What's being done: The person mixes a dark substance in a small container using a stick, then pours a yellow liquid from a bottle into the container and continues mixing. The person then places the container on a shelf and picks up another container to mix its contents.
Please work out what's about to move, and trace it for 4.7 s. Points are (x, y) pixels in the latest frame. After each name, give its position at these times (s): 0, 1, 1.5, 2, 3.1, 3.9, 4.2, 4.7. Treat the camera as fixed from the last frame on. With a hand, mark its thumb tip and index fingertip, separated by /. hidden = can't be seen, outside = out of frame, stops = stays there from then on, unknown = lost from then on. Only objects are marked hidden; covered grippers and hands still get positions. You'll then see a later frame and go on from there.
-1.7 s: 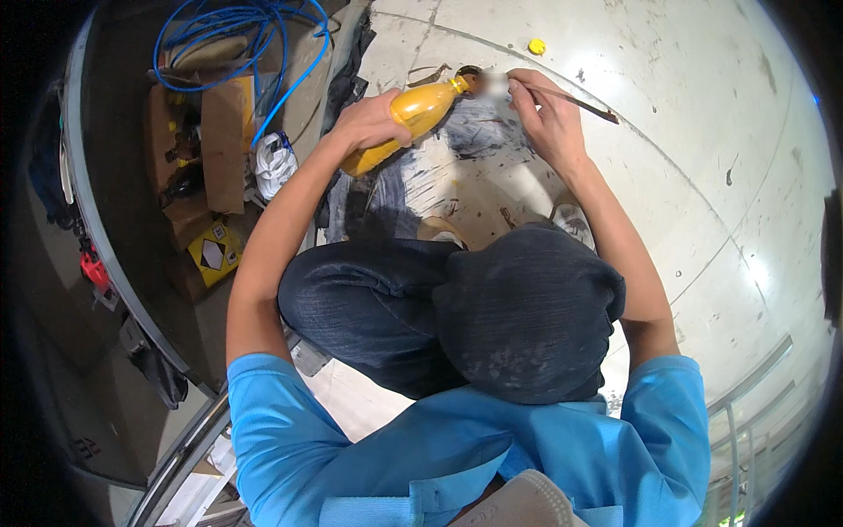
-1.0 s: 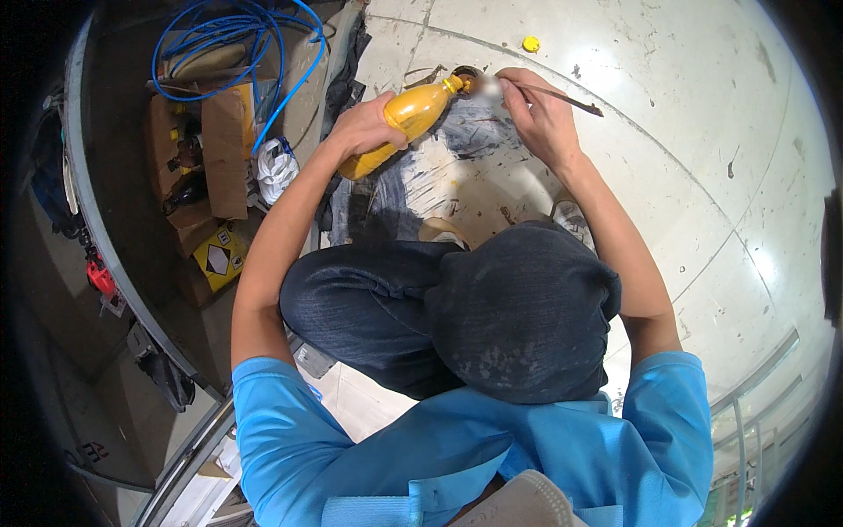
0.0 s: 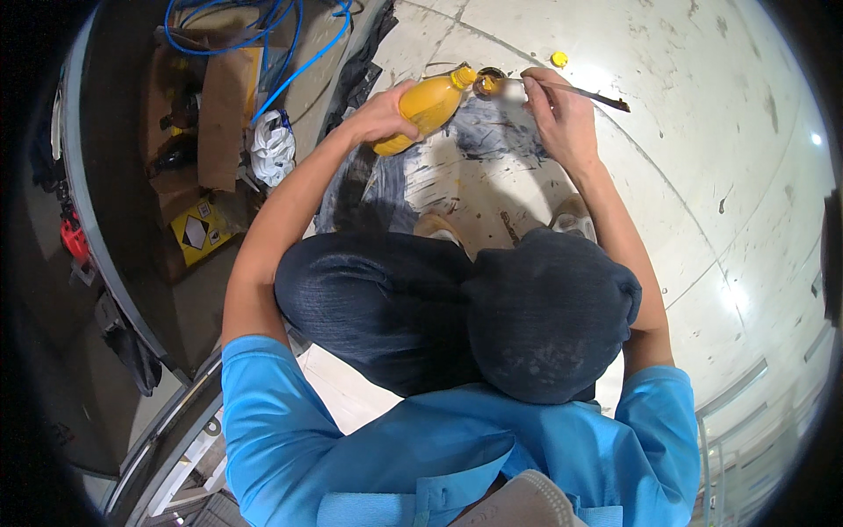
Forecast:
yellow plastic bottle: (421, 111) (388, 62) (373, 64) stops
yellow bottle cap: (558, 59) (558, 59) (558, 59) (558, 59) (323, 45) (327, 56) (329, 53) (333, 53)
long thin stirring stick: (564, 87) (542, 61) (548, 67) (564, 121) (557, 86) (566, 104) (553, 91) (572, 94)
left hand: (418, 136)/(425, 95) (419, 84)/(397, 49) (424, 108)/(402, 95) (509, 57)/(516, 40) (339, 47)/(324, 34) (331, 59)/(320, 46) (341, 56)/(321, 49) (366, 67)/(348, 69)
right hand: (528, 82)/(526, 75) (512, 77)/(514, 78) (517, 77)/(519, 78) (517, 108)/(511, 94) (522, 89)/(521, 87) (525, 101)/(523, 95) (521, 97)/(518, 90) (522, 94)/(521, 90)

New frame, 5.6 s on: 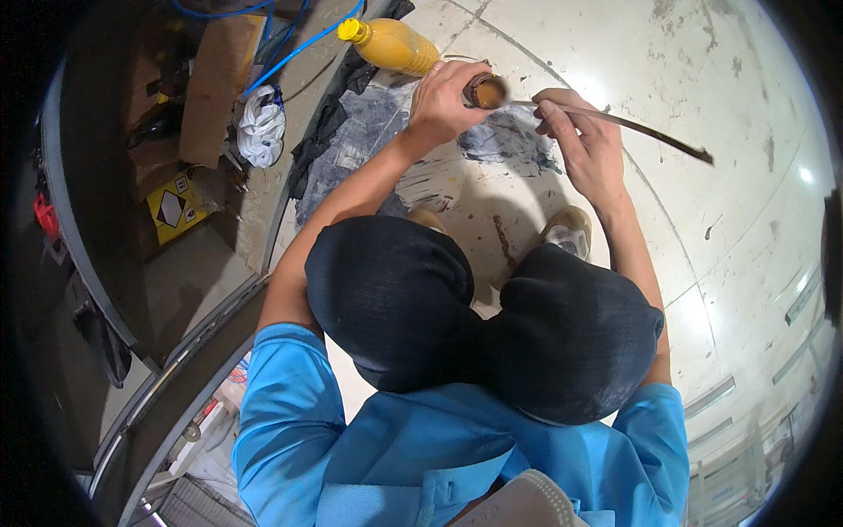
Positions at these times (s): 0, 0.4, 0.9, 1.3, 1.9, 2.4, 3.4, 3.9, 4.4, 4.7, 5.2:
small brown mixing jar: (483, 92) (492, 95) (489, 98) (488, 101) (487, 105) (484, 105) (477, 108) (474, 103) stops
long thin stirring stick: (606, 117) (621, 135) (626, 133) (621, 139) (621, 140) (615, 120) (609, 123) (613, 135) (604, 129) (596, 132) (595, 131)
left hand: (488, 109)/(488, 72) (493, 112)/(493, 70) (491, 116)/(492, 77) (491, 118)/(490, 80) (489, 121)/(490, 83) (488, 120)/(487, 84) (480, 128)/(480, 88) (480, 124)/(476, 81) stops
right hand: (547, 103)/(538, 100) (560, 112)/(552, 103) (564, 116)/(554, 111) (570, 121)/(558, 116) (573, 123)/(558, 123) (557, 110)/(548, 111) (530, 114)/(524, 108) (550, 113)/(538, 112) (597, 121)/(580, 113) (598, 129)/(581, 119) (604, 130)/(586, 121)

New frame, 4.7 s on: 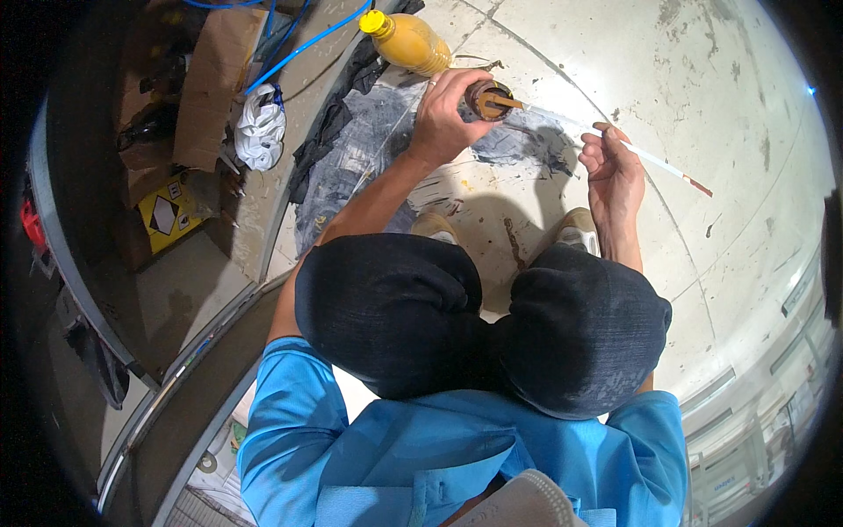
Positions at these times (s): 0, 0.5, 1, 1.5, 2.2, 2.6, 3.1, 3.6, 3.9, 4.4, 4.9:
small brown mixing jar: (487, 101) (486, 102) (493, 110) (497, 114) (498, 116) (498, 119) stops
long thin stirring stick: (610, 136) (609, 135) (629, 163) (630, 155) (626, 168) (629, 167) (630, 153) (625, 170) stops
left hand: (495, 121)/(489, 79) (495, 123)/(489, 79) (494, 124)/(494, 86) (498, 129)/(498, 91) (499, 135)/(499, 97) (499, 138)/(500, 99) stops
right hand: (612, 133)/(595, 123) (618, 134)/(600, 125) (567, 132)/(554, 125) (575, 135)/(559, 131) (567, 137)/(555, 133) stops

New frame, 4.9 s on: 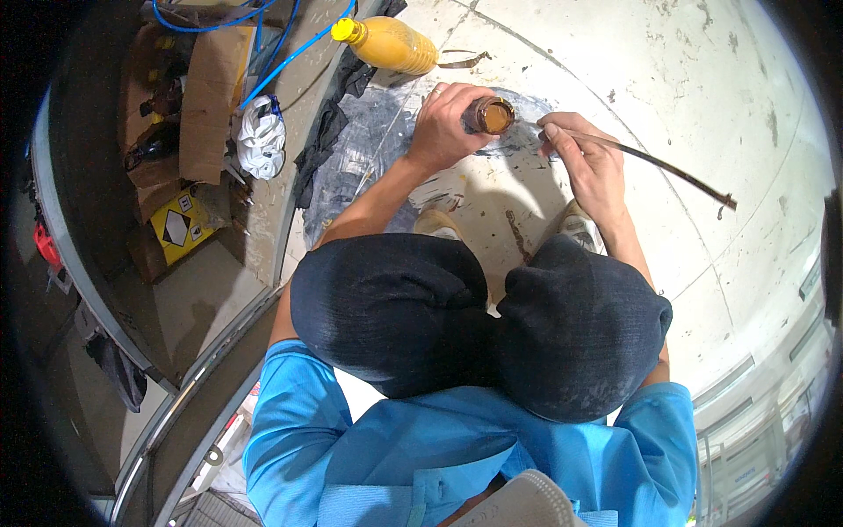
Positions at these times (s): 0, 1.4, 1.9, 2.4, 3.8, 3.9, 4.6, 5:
small brown mixing jar: (490, 116) (491, 117) (487, 113) (487, 113) (473, 86) (472, 87) (474, 93) (481, 100)
long thin stirring stick: (622, 148) (619, 146) (620, 151) (619, 159) (619, 124) (614, 123) (602, 128) (618, 164)
left hand: (491, 132)/(490, 96) (492, 135)/(492, 98) (491, 133)/(489, 94) (490, 133)/(489, 93) (480, 102)/(471, 61) (482, 104)/(470, 63) (488, 110)/(472, 67) (487, 114)/(477, 73)
right hand: (553, 126)/(542, 123) (549, 127)/(539, 126) (551, 128)/(539, 125) (545, 137)/(535, 130) (617, 117)/(599, 106) (616, 118)/(598, 107) (606, 127)/(587, 117) (569, 138)/(559, 123)

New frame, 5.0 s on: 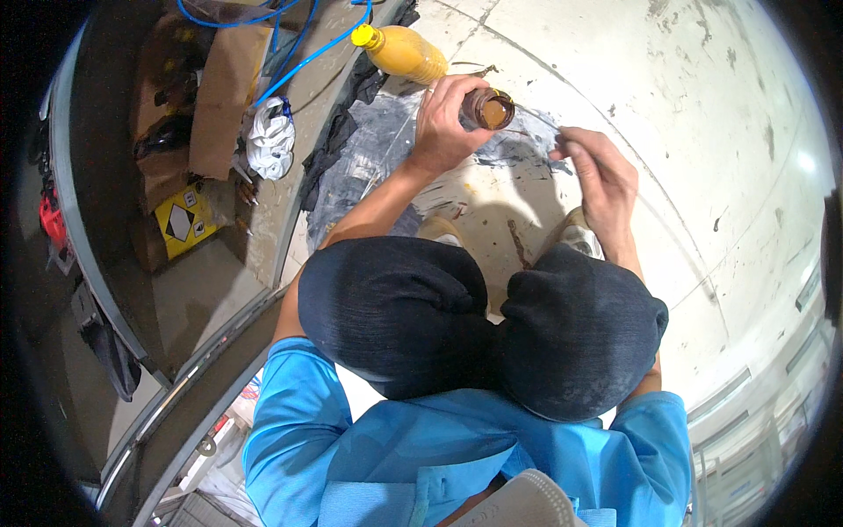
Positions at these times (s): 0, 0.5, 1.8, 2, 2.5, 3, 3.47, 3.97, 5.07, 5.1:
yellow plastic bottle: (404, 54) (404, 54) (404, 54) (404, 54) (404, 54) (402, 52) (393, 71) (430, 103) (432, 170) (430, 168)
yellow bottle cap: (364, 36) (364, 36) (364, 36) (364, 36) (364, 36) (364, 37) (364, 34) (442, 54) (523, 157) (529, 157)
long thin stirring stick: (616, 171) (623, 165) (619, 146) (618, 137) (604, 121) (587, 98) (589, 82) stops
left hand: (493, 125)/(485, 85) (497, 131)/(490, 93) (498, 134)/(489, 95) (505, 131)/(496, 93) (506, 125)/(491, 88) (433, 72)/(392, 49) (424, 91)/(396, 55) (435, 137)/(436, 83) (416, 195)/(445, 158) (415, 192)/(443, 155)
right hand: (571, 147)/(562, 133) (567, 143)/(555, 134) (582, 129)/(567, 124) (582, 121)/(569, 117) (560, 107)/(552, 105) (541, 92)/(539, 87) (536, 101)/(543, 78) (539, 102)/(543, 83) (529, 174)/(526, 154) (535, 166)/(533, 145)

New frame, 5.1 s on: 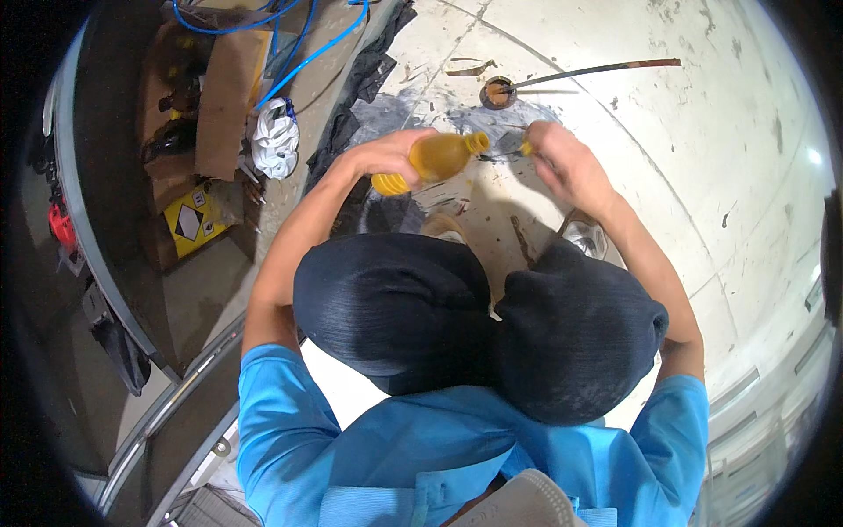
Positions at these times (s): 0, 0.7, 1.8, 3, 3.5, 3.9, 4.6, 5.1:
yellow plastic bottle: (429, 161) (428, 122) (427, 118) (427, 118) (430, 118) (438, 115) (439, 110) (442, 108)
yellow bottle cap: (527, 148) (572, 124) hidden hidden hidden hidden hidden hidden
long thin stirring stick: (589, 70) (590, 59) (579, 89) (570, 89) (573, 90) (574, 87) (586, 77) (590, 74)
left hand: (417, 185)/(445, 148) (421, 148)/(433, 114) (423, 140)/(429, 109) (421, 138)/(427, 109) (424, 142)/(430, 107) (427, 143)/(436, 104) (436, 144)/(437, 97) (444, 142)/(441, 90)
right hand: (535, 157)/(532, 135) (545, 61)/(543, 63) (536, 84)/(533, 77) (530, 86)/(529, 81) (532, 85)/(531, 80) (535, 84)/(533, 81) (545, 76)/(542, 77) (547, 88)/(545, 72)

